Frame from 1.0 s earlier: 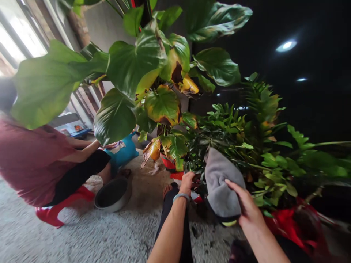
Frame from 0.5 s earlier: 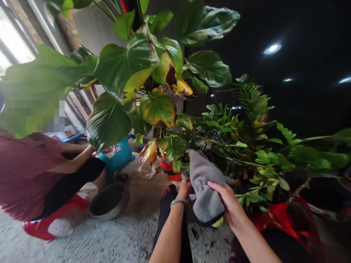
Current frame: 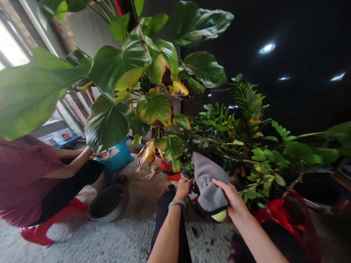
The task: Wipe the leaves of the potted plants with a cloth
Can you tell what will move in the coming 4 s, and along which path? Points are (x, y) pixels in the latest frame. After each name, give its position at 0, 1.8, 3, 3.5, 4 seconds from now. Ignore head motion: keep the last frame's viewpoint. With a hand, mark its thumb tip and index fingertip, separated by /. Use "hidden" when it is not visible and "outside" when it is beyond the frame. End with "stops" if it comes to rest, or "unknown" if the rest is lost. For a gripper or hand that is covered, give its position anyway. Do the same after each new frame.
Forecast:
gray cleaning cloth: (210, 186) (204, 203) (211, 172) (209, 182) (199, 179)
right hand: (210, 183)/(210, 181) (201, 194)/(200, 182) (210, 175)/(212, 170) (210, 184)/(211, 180) (201, 183)/(202, 178)

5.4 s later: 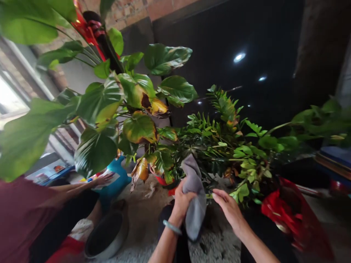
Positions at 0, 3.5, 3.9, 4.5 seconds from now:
gray cleaning cloth: (194, 196) (193, 189) (213, 205) (217, 201)
left hand: (195, 192)/(190, 177) (193, 185)/(188, 173) (213, 198)/(210, 181) (189, 184)/(190, 182)

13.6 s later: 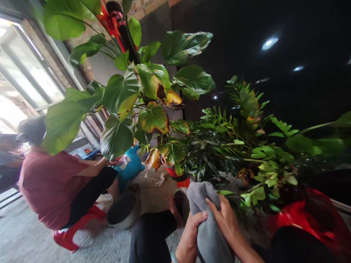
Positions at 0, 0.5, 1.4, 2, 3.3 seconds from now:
gray cleaning cloth: (208, 223) (207, 216) (201, 165) (205, 186) (237, 206)
left hand: (205, 212)/(206, 206) (203, 225)/(202, 214) (202, 161)/(199, 161) (203, 180)/(202, 177) (240, 198)/(233, 190)
right hand: (207, 199)/(205, 197) (231, 164)/(235, 161) (228, 175)/(234, 184) (228, 176)/(231, 184) (226, 171)/(224, 173)

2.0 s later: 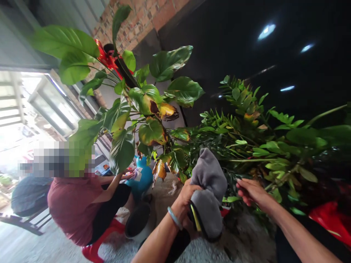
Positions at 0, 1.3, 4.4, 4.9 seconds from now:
gray cleaning cloth: (208, 192) (244, 211) hidden hidden
left hand: (205, 186)/(204, 183) (246, 203)/(239, 194) unknown
right hand: (234, 179)/(238, 187) (233, 173)/(231, 175) (231, 185)/(232, 191) (232, 186)/(233, 191)

